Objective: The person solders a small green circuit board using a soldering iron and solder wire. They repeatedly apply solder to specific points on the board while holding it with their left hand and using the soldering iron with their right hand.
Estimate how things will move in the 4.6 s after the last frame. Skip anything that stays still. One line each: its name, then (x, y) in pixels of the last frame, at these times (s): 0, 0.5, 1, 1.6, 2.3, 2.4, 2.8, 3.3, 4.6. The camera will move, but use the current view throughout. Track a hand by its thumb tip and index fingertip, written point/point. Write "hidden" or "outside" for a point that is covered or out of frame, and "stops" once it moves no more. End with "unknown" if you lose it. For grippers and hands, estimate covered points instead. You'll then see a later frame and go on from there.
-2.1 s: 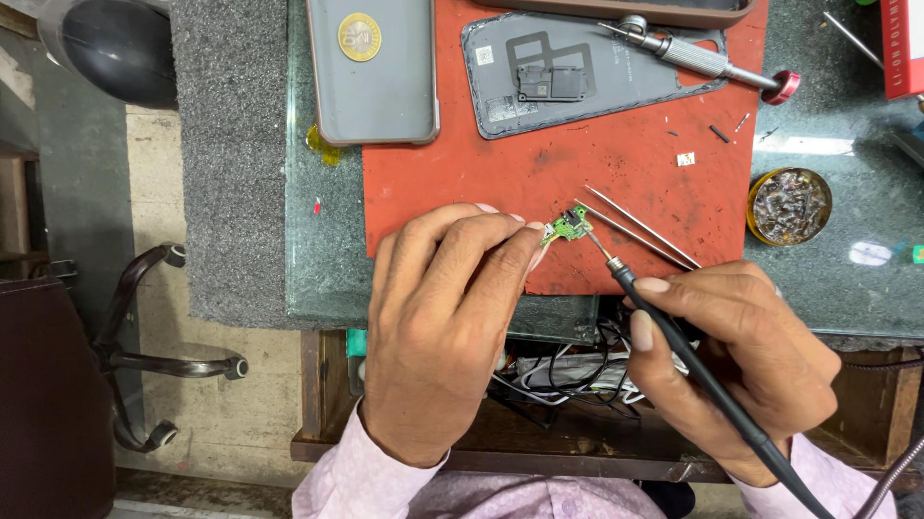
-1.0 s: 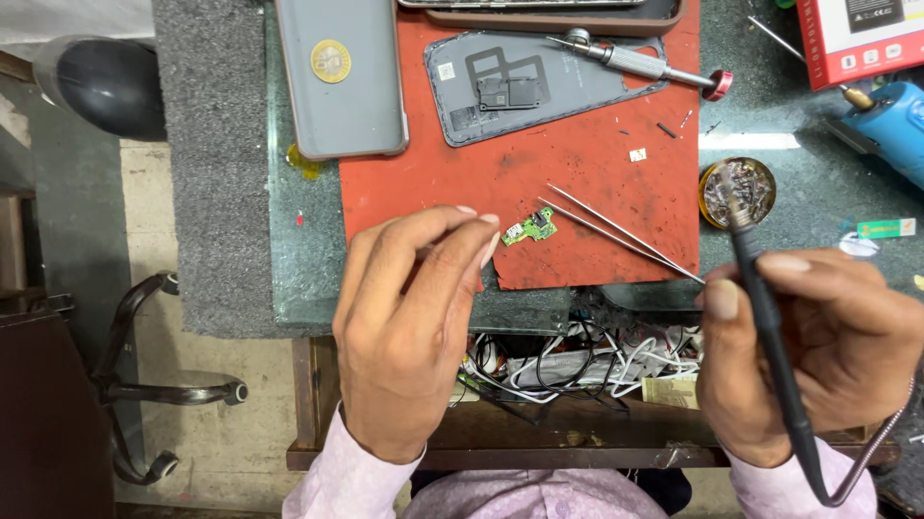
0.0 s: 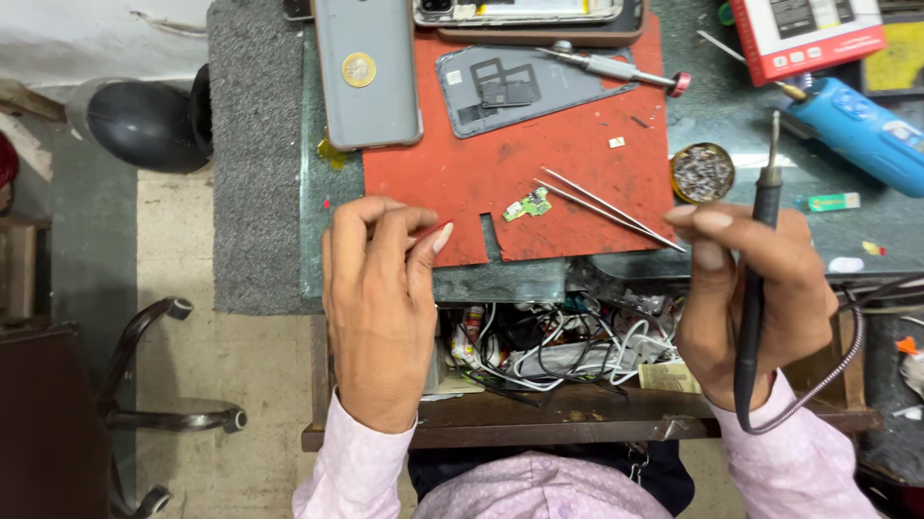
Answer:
black soldering iron: (756, 274) (767, 291) (765, 342) (754, 388) (757, 388) (753, 386) (754, 382) (830, 364) (896, 254)
thin red wire: (429, 231) hidden hidden (640, 330) (639, 330) (639, 329) (649, 331) (705, 317) (757, 153)
left hand: (437, 237)/(424, 221) (435, 241)/(438, 228) (569, 303)/(565, 293) (618, 331)/(633, 319) (618, 326)/(610, 317) (619, 326)/(608, 316) (626, 342)/(624, 319) (681, 334)/(682, 312) (748, 176)/(749, 154)
right hand: (699, 228)/(716, 222) (690, 235)/(725, 229) (674, 294)/(713, 270) (651, 326)/(707, 332) (657, 332)/(709, 328) (660, 330)/(708, 330) (677, 327)/(712, 338) (739, 317)/(779, 318) (797, 203)/(826, 169)

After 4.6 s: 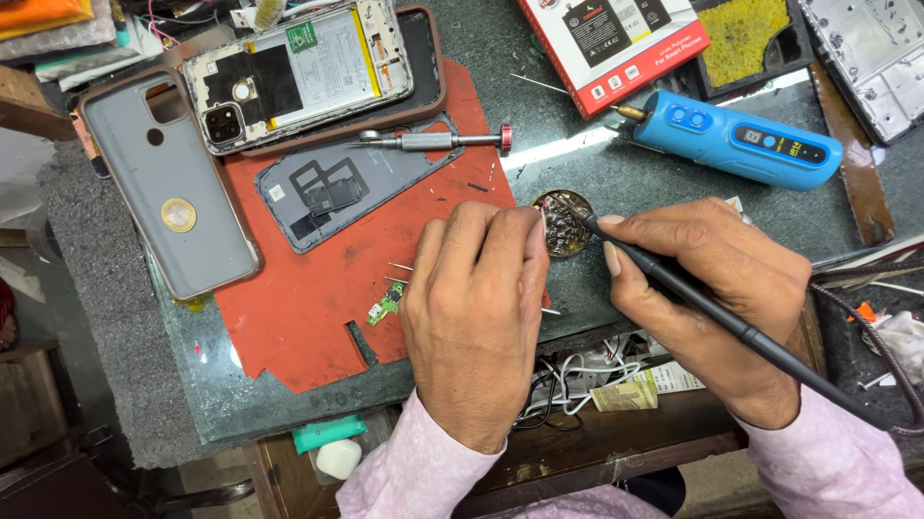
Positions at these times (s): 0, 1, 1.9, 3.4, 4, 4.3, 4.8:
black soldering iron: (707, 306) (732, 319) (472, 416) (460, 404) (473, 391) stops
thin red wire: (543, 216) (526, 234) (345, 349) stops
left hand: (542, 241)/(532, 221) (521, 270)/(513, 245) (351, 367)/(329, 368) (361, 368)/(342, 362) stops
right hand: (607, 255)/(618, 219) (646, 254)/(659, 234) (429, 373)/(423, 349) (418, 363)/(405, 336) (421, 354)/(419, 332) (424, 356)/(422, 330) (417, 356)/(415, 329)

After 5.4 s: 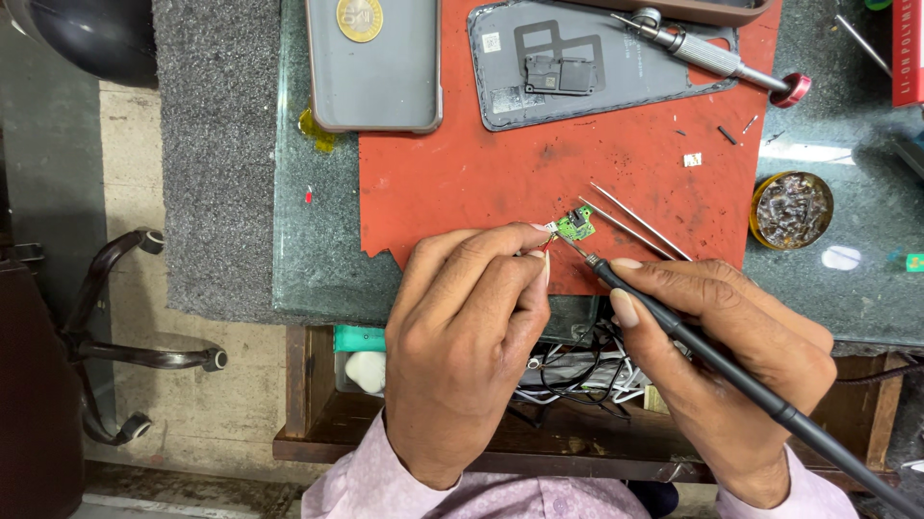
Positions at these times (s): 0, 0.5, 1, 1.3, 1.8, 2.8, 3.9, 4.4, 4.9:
black soldering iron: (705, 352) (701, 354) (707, 358) (705, 359) (695, 354) (715, 359) (697, 356) (716, 358) (733, 366)
thin red wire: (547, 248) (546, 247) (545, 248) (546, 249) (549, 248) (545, 256) (549, 256) (550, 256) (402, 246)
left hand: (542, 274)/(535, 266) (540, 271)/(533, 263) (541, 274)/(531, 270) (541, 275)/(530, 271) (546, 275)/(535, 267) (538, 285)/(528, 281) (546, 287)/(530, 284) (545, 286)/(532, 279) (381, 204)/(366, 198)
right hand: (620, 288)/(634, 258) (618, 293)/(632, 260) (623, 293)/(645, 267) (619, 291)/(642, 265) (615, 290)/(633, 259) (631, 293)/(652, 266) (619, 290)/(637, 263) (643, 290)/(665, 268) (668, 294)/(688, 269)

